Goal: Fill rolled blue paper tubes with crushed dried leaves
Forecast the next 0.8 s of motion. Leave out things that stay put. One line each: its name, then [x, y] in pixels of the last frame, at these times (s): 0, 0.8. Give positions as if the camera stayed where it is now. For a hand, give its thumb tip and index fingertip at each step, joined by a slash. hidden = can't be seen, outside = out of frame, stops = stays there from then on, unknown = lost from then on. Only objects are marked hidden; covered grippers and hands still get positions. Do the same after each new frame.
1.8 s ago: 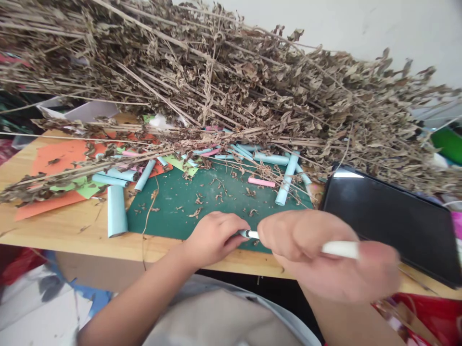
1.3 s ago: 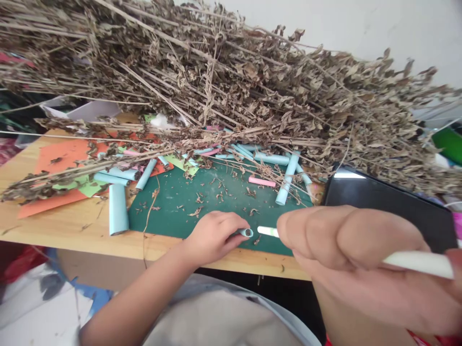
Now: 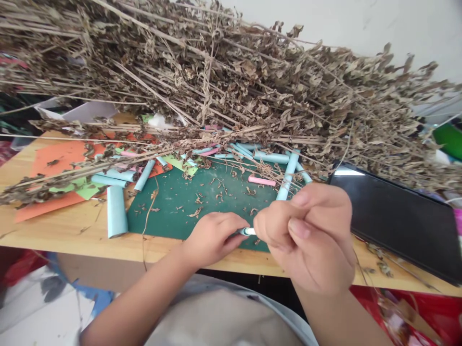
right hand: [296, 228]/[310, 215] [283, 265]/[269, 270]

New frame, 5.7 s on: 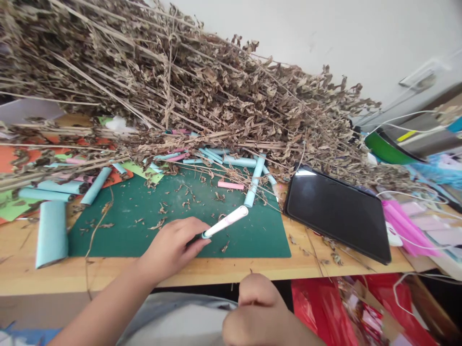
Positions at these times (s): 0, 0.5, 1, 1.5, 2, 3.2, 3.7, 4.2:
left hand: [206, 239]/[210, 235] [206, 239]/[210, 235] [207, 240]/[210, 235] [208, 241]/[211, 236] [207, 242]/[210, 237] [207, 243]/[213, 238] [218, 236]/[226, 238] [218, 236]/[227, 234]

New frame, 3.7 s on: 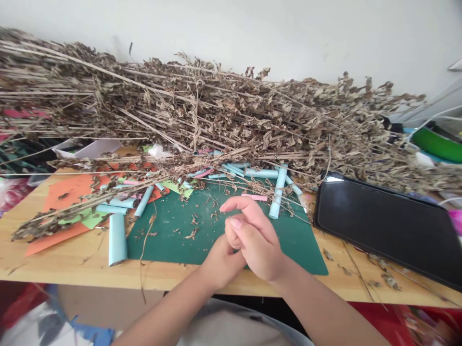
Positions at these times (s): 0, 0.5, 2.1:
right hand: [232, 222]/[223, 213] [235, 229]/[220, 229] [242, 282]/[233, 248]

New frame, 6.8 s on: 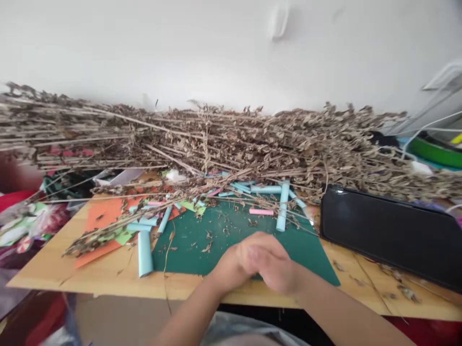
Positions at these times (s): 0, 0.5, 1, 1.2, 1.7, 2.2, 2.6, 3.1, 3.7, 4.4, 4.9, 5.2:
rolled blue paper tube: hidden hidden [231, 248] [237, 242] [247, 223] [242, 220] [240, 223] [244, 216] [244, 214] [247, 217] [244, 214] [241, 215]
thin white stick: hidden hidden hidden [297, 242] [278, 246] stops
right hand: [230, 246]/[246, 264] [231, 240]/[251, 262] [273, 230]/[268, 222] [261, 234]/[261, 223] [252, 228]/[247, 222] [248, 219]/[243, 215] [247, 224]/[246, 224] [248, 221]/[245, 205] [247, 217]/[242, 217] [247, 220]/[244, 218] [249, 214]/[244, 220] [256, 239]/[257, 231]

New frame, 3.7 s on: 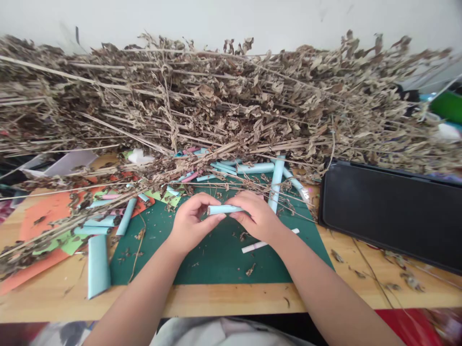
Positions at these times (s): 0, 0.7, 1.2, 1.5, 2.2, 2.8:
rolled blue paper tube: [225, 209] [227, 214] [224, 209] [221, 211] [237, 239] [228, 247]
left hand: [225, 215]/[220, 207] [222, 220]/[225, 209] [213, 212]/[212, 201] [218, 212]/[219, 202] [240, 246]/[249, 243] [245, 254]/[231, 261]
right hand: [229, 212]/[224, 210] [227, 220]/[224, 214] [231, 211]/[225, 215] [241, 237]/[244, 224] unknown

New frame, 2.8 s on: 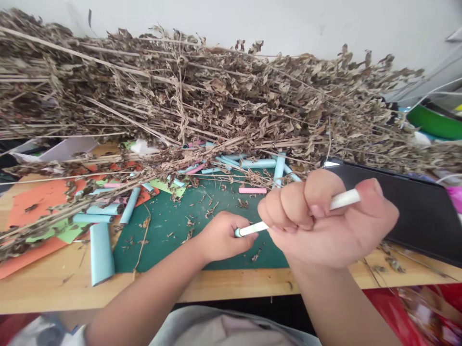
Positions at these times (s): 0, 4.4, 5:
thin white stick: [296, 214] [270, 224] [280, 241]
left hand: [254, 238]/[241, 245] [263, 231]/[251, 240] [227, 210]/[236, 223]
right hand: [378, 174]/[328, 221] [312, 201]/[325, 206] [236, 240]/[248, 247]

